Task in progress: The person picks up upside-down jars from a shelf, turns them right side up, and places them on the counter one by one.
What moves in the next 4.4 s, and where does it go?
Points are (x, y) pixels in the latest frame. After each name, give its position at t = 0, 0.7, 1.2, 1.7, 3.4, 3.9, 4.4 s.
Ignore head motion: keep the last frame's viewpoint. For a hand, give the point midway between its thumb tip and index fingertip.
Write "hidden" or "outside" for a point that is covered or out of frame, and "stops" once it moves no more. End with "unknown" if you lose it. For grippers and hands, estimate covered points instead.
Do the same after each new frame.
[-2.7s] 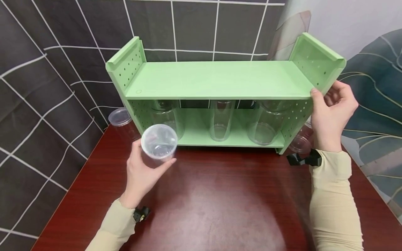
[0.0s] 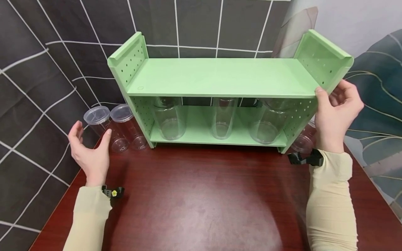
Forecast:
wide clear plastic jar with lid: (170, 117) (170, 117) (170, 117) (170, 117) (181, 131) (206, 143) (214, 144)
left hand: (95, 126) (132, 128) (162, 128) (165, 112) (172, 127) (191, 141) (192, 143)
right hand: (328, 82) (328, 81) (329, 82) (329, 82) (320, 99) (231, 154) (233, 157)

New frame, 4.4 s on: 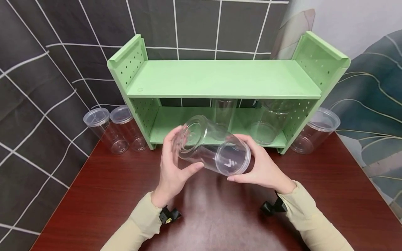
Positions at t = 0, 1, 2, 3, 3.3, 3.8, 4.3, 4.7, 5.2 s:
wide clear plastic jar with lid: (214, 145) (258, 158) (303, 162) stops
slim clear plastic jar with lid: (224, 117) (224, 117) (224, 117) (224, 117) (224, 117) (224, 117) (223, 119) (223, 120) (228, 128)
left hand: (192, 144) (126, 84) stops
right hand: (233, 158) (269, 148) (314, 151) (265, 133) (248, 124) (232, 108) (230, 107) (229, 108) (232, 121)

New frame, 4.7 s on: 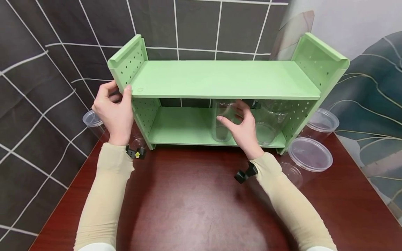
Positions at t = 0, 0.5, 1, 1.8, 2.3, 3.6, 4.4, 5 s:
slim clear plastic jar with lid: (224, 120) (228, 128) (227, 136) (226, 138) (221, 142) (208, 159) (246, 157) (253, 161)
left hand: (125, 81) (125, 81) (123, 80) (207, 154) (210, 161) (212, 152) (254, 150) (263, 152)
right hand: (229, 108) (232, 121) (233, 129) (235, 133) (233, 138) (343, 79) (331, 80) (331, 81)

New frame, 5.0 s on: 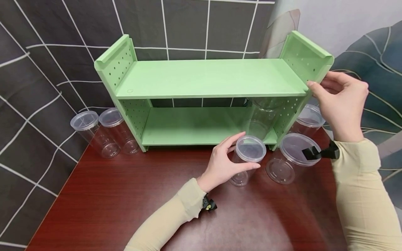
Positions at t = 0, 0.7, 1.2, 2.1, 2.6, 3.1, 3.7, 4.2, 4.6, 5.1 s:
wide clear plastic jar with lid: (261, 119) (261, 119) (261, 119) (258, 119) (248, 118) (246, 117) (202, 125) (180, 133) (179, 147) (180, 149)
left hand: (255, 150) (243, 119) (252, 118) (254, 119) (242, 118) (243, 113) (201, 122) (174, 135) (168, 146) (136, 124)
right hand: (318, 78) (318, 78) (316, 80) (315, 80) (316, 81) (316, 80) (320, 81) (220, 146) (200, 159) (201, 161)

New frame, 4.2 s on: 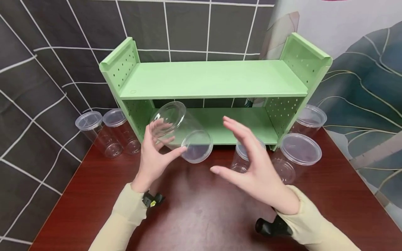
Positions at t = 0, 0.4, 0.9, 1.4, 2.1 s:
wide clear plastic jar with lid: (182, 132) (181, 144) (182, 147) (180, 152) (183, 159)
left hand: (176, 134) (170, 145) (140, 123) (118, 84) (117, 83)
right hand: (221, 144) (201, 158) (202, 160) (202, 161) (188, 153)

